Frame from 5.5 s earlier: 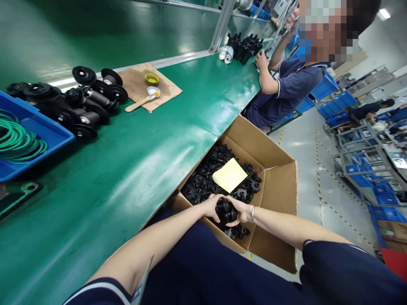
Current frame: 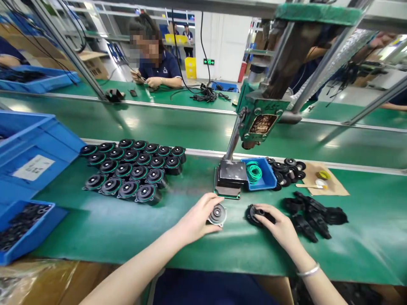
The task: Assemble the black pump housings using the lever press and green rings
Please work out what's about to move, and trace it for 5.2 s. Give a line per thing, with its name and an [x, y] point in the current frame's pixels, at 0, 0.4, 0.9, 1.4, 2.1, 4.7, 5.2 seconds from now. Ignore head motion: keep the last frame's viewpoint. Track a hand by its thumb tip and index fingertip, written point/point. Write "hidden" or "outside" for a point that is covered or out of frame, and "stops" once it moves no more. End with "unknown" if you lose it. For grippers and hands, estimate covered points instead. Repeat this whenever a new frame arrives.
black pump housing with green ring: [216, 215] [232, 217] [227, 216] [226, 217] [232, 170] [235, 181] [309, 194]
black pump cover with spout: [257, 215] [241, 214] [239, 217] [239, 218] [238, 164] [244, 177] [319, 191]
left hand: [218, 229]/[223, 201] [239, 238]/[232, 198] [233, 229]/[229, 202] [233, 228]/[229, 201] [239, 180]/[238, 158] [250, 193]/[247, 173] [313, 272]/[320, 227]
right hand: [258, 216]/[257, 211] [242, 212]/[241, 206] [234, 215]/[233, 207] [234, 217]/[232, 207] unknown

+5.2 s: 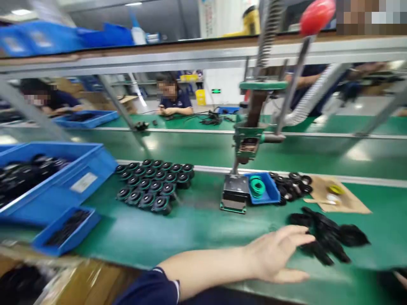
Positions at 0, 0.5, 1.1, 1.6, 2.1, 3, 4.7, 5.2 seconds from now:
black pump housing with green ring: [301, 202] outside outside hidden hidden hidden hidden hidden
black pump housing with green ring: [162, 204] [162, 203] [227, 225] [231, 227] [232, 227] [228, 227] [235, 175] [236, 176]
black pump cover with spout: [313, 200] outside hidden hidden hidden hidden hidden hidden
black pump cover with spout: hidden hidden [260, 236] [260, 231] [245, 216] [224, 209] [241, 170] [241, 172]
press lever with red knob: [296, 76] [296, 76] [296, 76] [296, 76] hidden hidden [310, 85] [314, 93]
left hand: [310, 279]/[309, 231] [167, 204]/[162, 189] [229, 237]/[227, 208] [230, 239]/[229, 216] [232, 239]/[231, 216] [233, 238]/[230, 215] [244, 183]/[240, 167] [244, 183]/[240, 167]

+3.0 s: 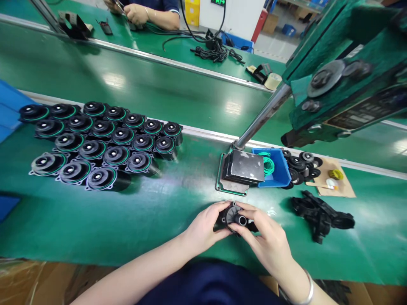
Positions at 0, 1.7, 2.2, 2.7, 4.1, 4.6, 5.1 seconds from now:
black pump housing with green ring: [227, 219] [272, 167] [271, 169] [277, 166] outside outside hidden
black pump housing with green ring: [165, 147] [165, 147] [165, 147] [165, 147] [167, 146] [210, 209] [235, 216]
black pump cover with spout: [239, 219] [287, 160] [285, 164] [291, 159] outside outside hidden
black pump cover with spout: hidden hidden hidden hidden [320, 226] [301, 231] [253, 219]
left hand: [232, 230]/[231, 205] [267, 173]/[266, 146] [267, 173]/[266, 146] [270, 174]/[263, 147] [173, 149]/[169, 128] [210, 221]/[220, 200] [235, 232]/[236, 201]

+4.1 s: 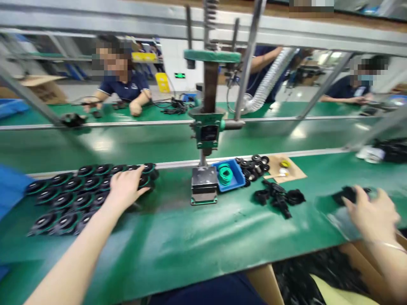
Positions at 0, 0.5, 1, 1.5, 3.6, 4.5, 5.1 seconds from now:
black pump housing with green ring: [347, 197] [348, 189] hidden hidden hidden hidden hidden
black pump housing with green ring: [145, 181] [183, 219] [207, 221] [203, 222] [202, 173] [354, 195] [352, 187]
black pump housing with green ring: [150, 170] [150, 170] [150, 170] [150, 170] [150, 170] [151, 170] [178, 215]
black pump cover with spout: [361, 194] [360, 185] hidden hidden hidden hidden hidden
black pump cover with spout: [283, 209] [270, 219] [230, 222] [214, 219] [209, 165] [365, 193] hidden
black pump cover with spout: hidden [296, 199] [296, 199] [296, 199] [296, 199] [296, 199] [281, 207]
press lever with red knob: [251, 55] [251, 55] [251, 55] hidden [272, 67] [246, 70] [246, 70]
left hand: [150, 182]/[146, 168] [185, 230]/[188, 209] [211, 236]/[206, 209] [211, 234]/[206, 212] [212, 183]/[206, 163] [155, 171]/[151, 163] [181, 224]/[183, 207]
right hand: [348, 196]/[349, 186] [269, 225]/[266, 212] [227, 225]/[228, 218] [210, 222]/[209, 214] unknown

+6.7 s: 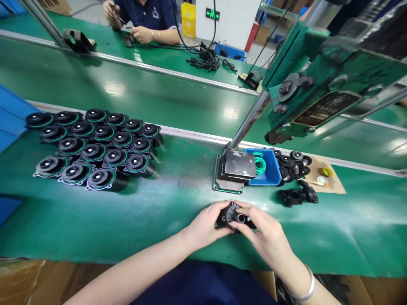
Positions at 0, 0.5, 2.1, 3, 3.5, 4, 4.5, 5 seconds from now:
black pump housing with green ring: [226, 217] [227, 217] [244, 156] [247, 221] [347, 227] outside stops
black pump housing with green ring: [139, 164] [139, 164] [139, 164] [139, 164] [139, 164] [140, 166] [225, 210] [230, 211]
black pump cover with spout: [238, 217] [239, 216] [276, 157] [293, 280] outside outside hidden hidden
black pump cover with spout: [289, 197] [289, 197] [289, 197] [289, 197] [289, 197] [289, 197] [270, 217] [250, 220]
left hand: [233, 231]/[231, 203] [231, 230]/[233, 202] [257, 169]/[253, 145] [256, 236]/[259, 212] [206, 203]/[202, 173] [154, 174]/[151, 154] [229, 226]/[233, 194] [233, 228]/[228, 199]

